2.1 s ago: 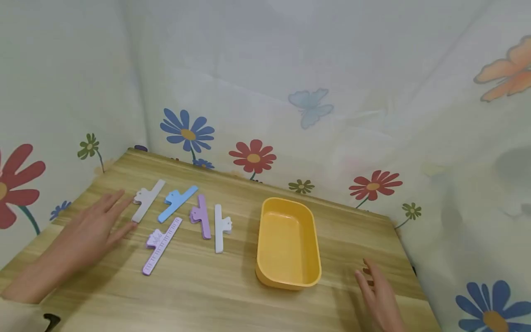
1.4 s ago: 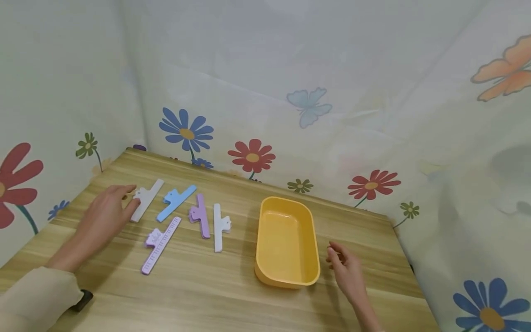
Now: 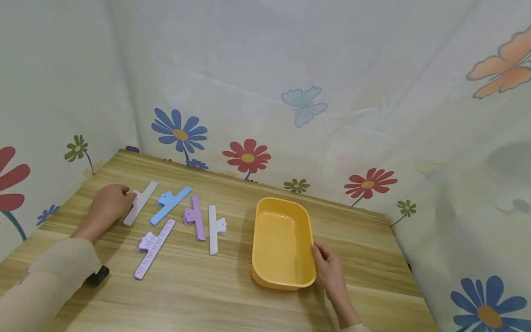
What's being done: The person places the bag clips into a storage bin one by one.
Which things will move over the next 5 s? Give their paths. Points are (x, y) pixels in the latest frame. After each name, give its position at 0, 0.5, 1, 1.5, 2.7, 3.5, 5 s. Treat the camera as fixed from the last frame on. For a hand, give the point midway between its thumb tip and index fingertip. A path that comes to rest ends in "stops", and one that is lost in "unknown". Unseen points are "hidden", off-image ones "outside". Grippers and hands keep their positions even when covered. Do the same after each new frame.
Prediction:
pale grey bag clip: (140, 203) (140, 202) (142, 203) (142, 202) (150, 197) (161, 194) (197, 211)
left hand: (130, 190) (132, 192) (136, 191) (138, 189) (150, 181) (162, 178) (195, 195)

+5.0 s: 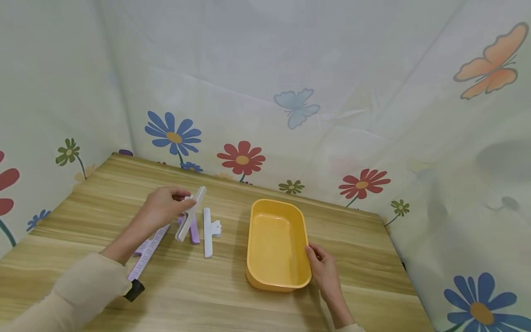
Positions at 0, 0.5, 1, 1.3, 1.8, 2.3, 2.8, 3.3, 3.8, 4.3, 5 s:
pale grey bag clip: (191, 213) (201, 215) (213, 218) (220, 219) (227, 222) (238, 225) (250, 231) (263, 232) (273, 236) (286, 245) (292, 251)
left hand: (189, 197) (200, 199) (210, 202) (216, 204) (224, 206) (235, 210) (247, 215) (259, 217) (270, 222) (282, 230) (285, 242)

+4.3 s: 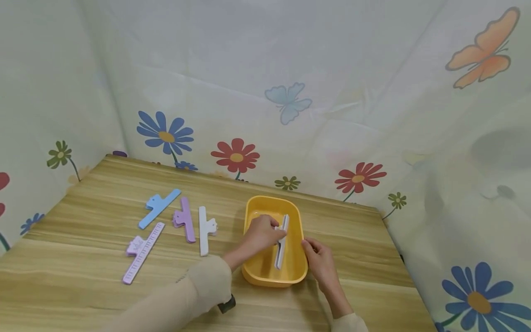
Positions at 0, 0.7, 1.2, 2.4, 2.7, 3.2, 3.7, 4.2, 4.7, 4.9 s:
pale grey bag clip: (282, 242) (288, 247) (288, 249) stops
left hand: (277, 227) (280, 239) (282, 241) (278, 242) (283, 233) (283, 224) (269, 217) (245, 209) (222, 208) (216, 209)

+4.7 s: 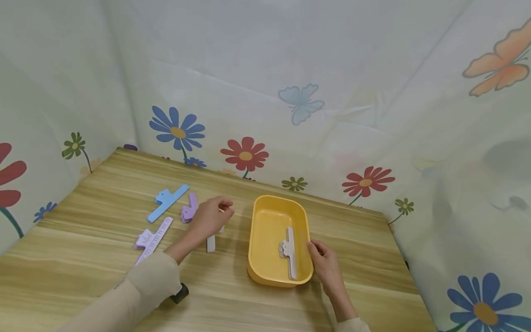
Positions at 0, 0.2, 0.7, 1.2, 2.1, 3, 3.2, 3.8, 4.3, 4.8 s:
white bag clip: (211, 239) (211, 239) (211, 239) (212, 226) (213, 226) (219, 217) (220, 212) (224, 194) (224, 177) (227, 172)
left hand: (230, 205) (224, 207) (220, 213) (219, 219) (219, 219) (220, 206) (221, 202) (220, 188) (220, 173) (220, 165)

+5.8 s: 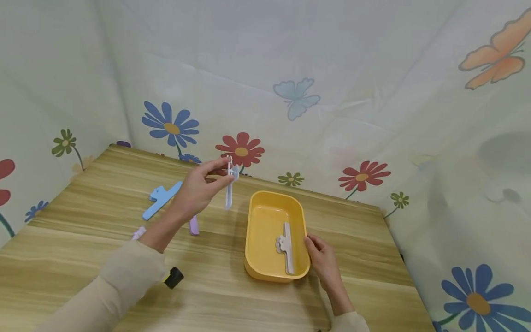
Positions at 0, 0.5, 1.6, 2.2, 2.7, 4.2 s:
white bag clip: (231, 182) (242, 188) (267, 203) (280, 214) (289, 219) (300, 229)
left hand: (228, 168) (241, 175) (267, 190) (280, 201) (288, 205) (299, 215)

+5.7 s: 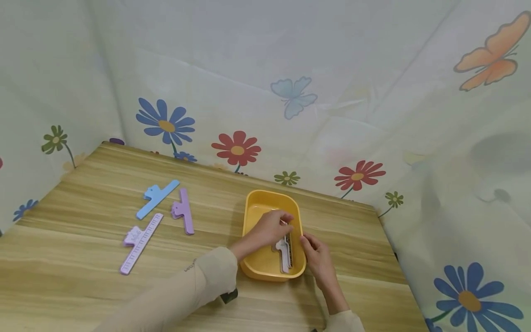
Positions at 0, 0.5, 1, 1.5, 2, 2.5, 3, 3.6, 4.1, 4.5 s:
left hand: (287, 221) (284, 214) (275, 207) (253, 199) (228, 193) (199, 187) (178, 182) (175, 191) (176, 198) (178, 203)

